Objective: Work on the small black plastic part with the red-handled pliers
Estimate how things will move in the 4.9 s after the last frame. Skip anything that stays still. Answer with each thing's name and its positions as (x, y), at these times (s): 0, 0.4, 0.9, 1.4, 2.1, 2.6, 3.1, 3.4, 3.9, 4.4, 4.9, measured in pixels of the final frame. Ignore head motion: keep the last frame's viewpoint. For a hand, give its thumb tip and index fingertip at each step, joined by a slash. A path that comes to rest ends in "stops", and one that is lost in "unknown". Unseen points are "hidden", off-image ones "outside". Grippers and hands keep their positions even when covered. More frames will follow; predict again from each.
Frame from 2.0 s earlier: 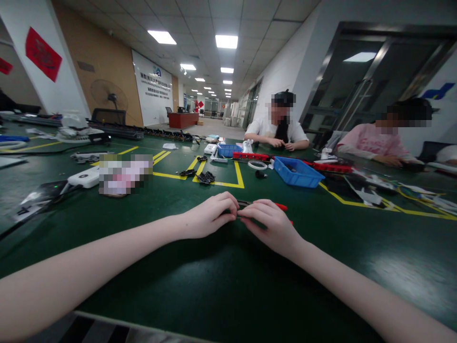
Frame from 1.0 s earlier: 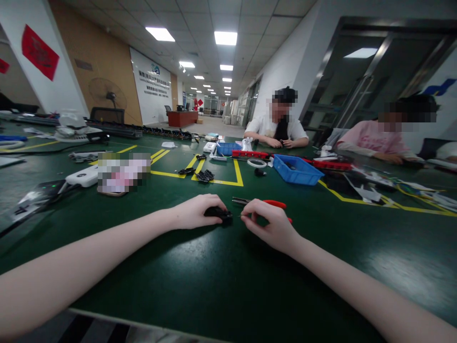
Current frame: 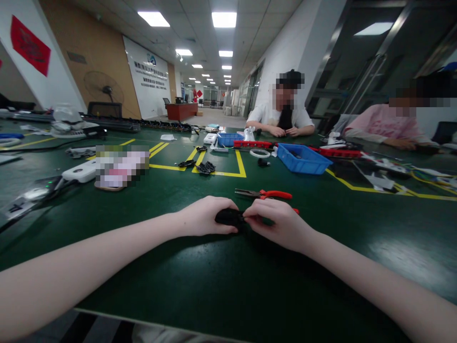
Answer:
small black plastic part: (230, 218) (232, 222) (233, 226) (233, 226) (232, 226) (230, 223) (223, 206) (220, 202) stops
left hand: (235, 232)/(239, 217) (238, 236)/(239, 218) (242, 236)/(237, 223) (241, 233)/(238, 221) (238, 237)/(239, 219) (238, 236)/(238, 219) (228, 213)/(235, 198) (225, 210)/(230, 200) (224, 204)/(226, 195) (224, 207)/(227, 199) (224, 208)/(226, 199)
right hand: (249, 218)/(245, 221) (253, 214)/(249, 216) (250, 215)/(248, 219) (248, 212)/(245, 216) (246, 221)/(245, 224) (245, 224)/(242, 221) (266, 200)/(268, 189) (265, 202)/(270, 196) (265, 201)/(266, 190) (265, 209)/(261, 192) (267, 208)/(264, 191)

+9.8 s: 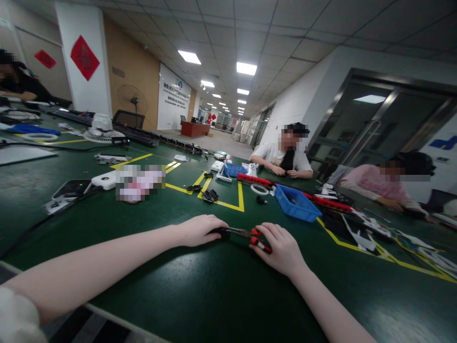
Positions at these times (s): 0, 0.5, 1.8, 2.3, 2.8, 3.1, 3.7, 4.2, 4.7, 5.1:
left hand: (220, 237)/(230, 229) (219, 237)/(229, 229) (222, 238)/(227, 232) (222, 233)/(222, 233) (221, 235)/(221, 234) (221, 234)/(221, 233) (221, 235)/(221, 234) stops
right hand: (254, 243)/(256, 228) (254, 244)/(256, 230) (254, 243)/(257, 227) (251, 246)/(253, 230) (247, 246)/(250, 231) (248, 246)/(251, 230) (248, 247)/(251, 232) (250, 247)/(249, 232) (248, 249)/(249, 236) (252, 248)/(251, 236)

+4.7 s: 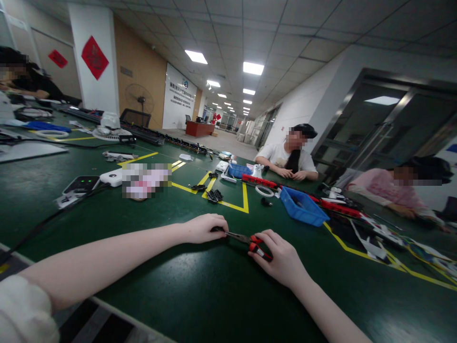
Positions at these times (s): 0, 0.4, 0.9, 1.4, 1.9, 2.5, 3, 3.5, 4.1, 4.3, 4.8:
left hand: (225, 236)/(227, 235) (226, 237)/(229, 236) (225, 244)/(229, 235) stops

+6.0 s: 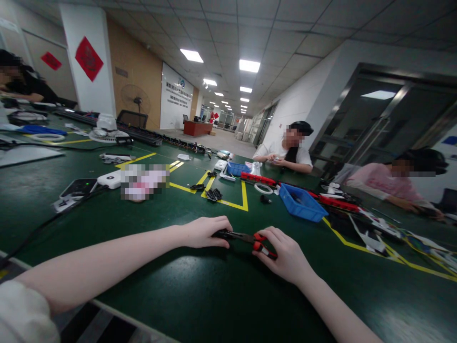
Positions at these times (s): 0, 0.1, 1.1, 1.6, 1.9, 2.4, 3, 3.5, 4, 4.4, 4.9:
left hand: (228, 248)/(230, 236) (226, 252)/(227, 235) (230, 254)/(222, 240) (229, 256)/(223, 241) (228, 258)/(224, 242) (229, 260)/(225, 244) (229, 258)/(225, 243) (228, 257)/(224, 242) (226, 253)/(233, 235) (226, 251)/(230, 237) (225, 253)/(230, 239)
right hand: (257, 250)/(257, 237) (255, 251)/(255, 237) (257, 250)/(252, 233) (257, 249)/(251, 235) (258, 249)/(252, 236) (264, 244)/(251, 233) (263, 247)/(253, 234) stops

